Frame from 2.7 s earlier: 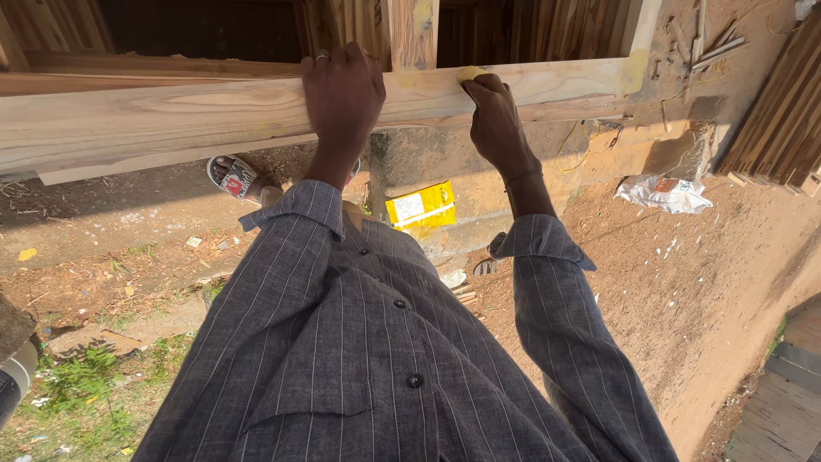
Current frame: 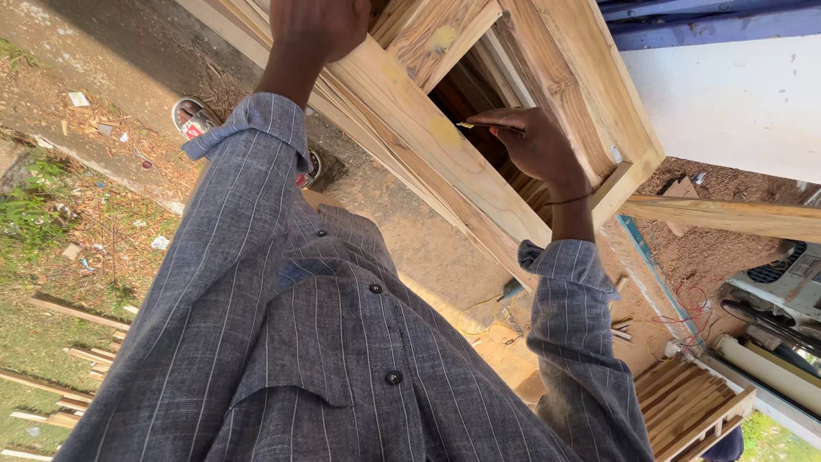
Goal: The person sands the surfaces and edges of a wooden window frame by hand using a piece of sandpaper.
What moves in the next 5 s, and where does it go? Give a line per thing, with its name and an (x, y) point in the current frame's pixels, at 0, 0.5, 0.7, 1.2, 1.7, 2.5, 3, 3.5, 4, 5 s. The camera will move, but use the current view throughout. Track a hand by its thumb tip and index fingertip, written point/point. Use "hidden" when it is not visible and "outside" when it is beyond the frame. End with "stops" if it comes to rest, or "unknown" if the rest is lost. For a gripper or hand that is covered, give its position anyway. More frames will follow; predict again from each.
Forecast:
flat grey rectangular sanding/scraper sheet: (467, 124) (443, 136) (460, 155) (506, 173) (358, 50) outside (360, 5) (361, 18) outside hidden
right hand: (488, 133)/(470, 120) (462, 150)/(435, 144) (481, 170)/(451, 162) (507, 178)/(509, 158) (356, 71)/(363, 24) outside outside/(373, 12) (382, 14)/(384, 30) outside outside

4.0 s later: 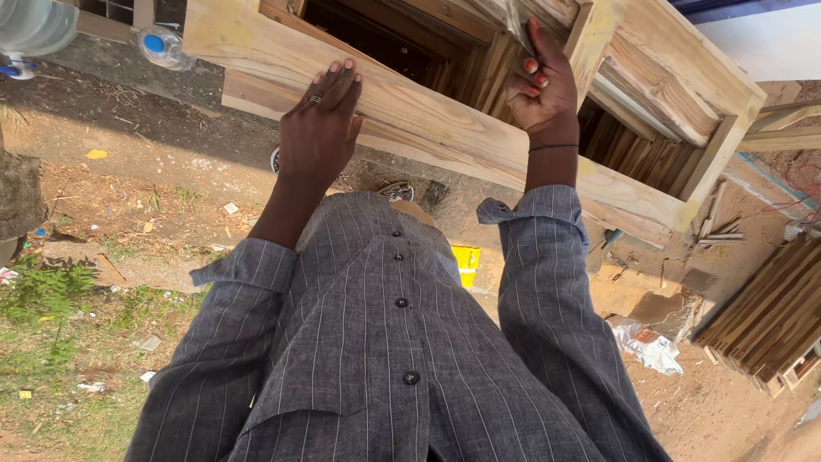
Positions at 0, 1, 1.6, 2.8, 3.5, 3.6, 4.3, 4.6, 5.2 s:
flat grey rectangular sanding/scraper sheet: (517, 23) hidden (586, 236) (518, 298) (177, 310) (97, 303) hidden hidden hidden
left hand: (363, 117)/(358, 78) (216, 184)/(227, 185) (420, 231)/(420, 227) (387, 261)/(396, 257) (186, 255)/(170, 265) (134, 249)/(114, 268) outside (51, 204)/(66, 213) (196, 203)/(188, 207)
right hand: (512, 51)/(512, 59) (485, 152)/(493, 138) (456, 186)/(444, 180) (600, 190)/(602, 184) (517, 189)/(521, 178) (484, 189)/(485, 180) (374, 191)/(378, 171) (373, 194)/(379, 176) (414, 214)/(420, 199)

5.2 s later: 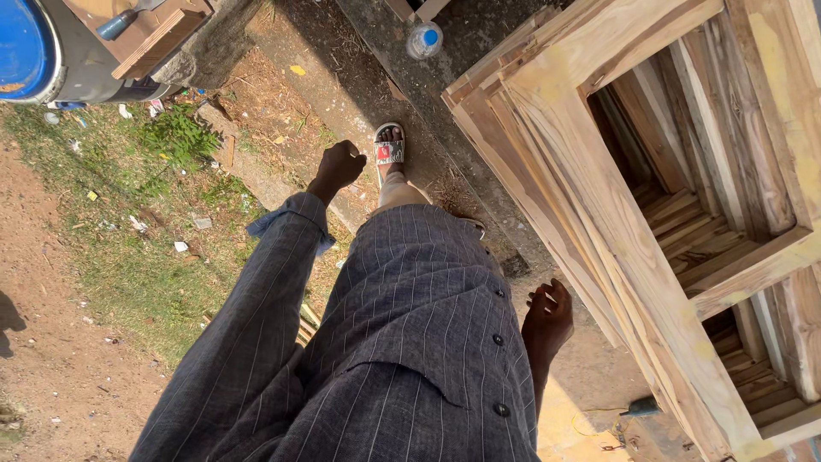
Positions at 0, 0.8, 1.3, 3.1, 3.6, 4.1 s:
wooden window frame with yellow filler patches: (750, 272) (750, 272) (750, 272) hidden (671, 414) outside
left hand: (365, 159)/(355, 156) (618, 331)/(616, 316) outside/(743, 441) unknown
right hand: (542, 288)/(552, 280) (576, 404)/(591, 400) outside outside outside outside

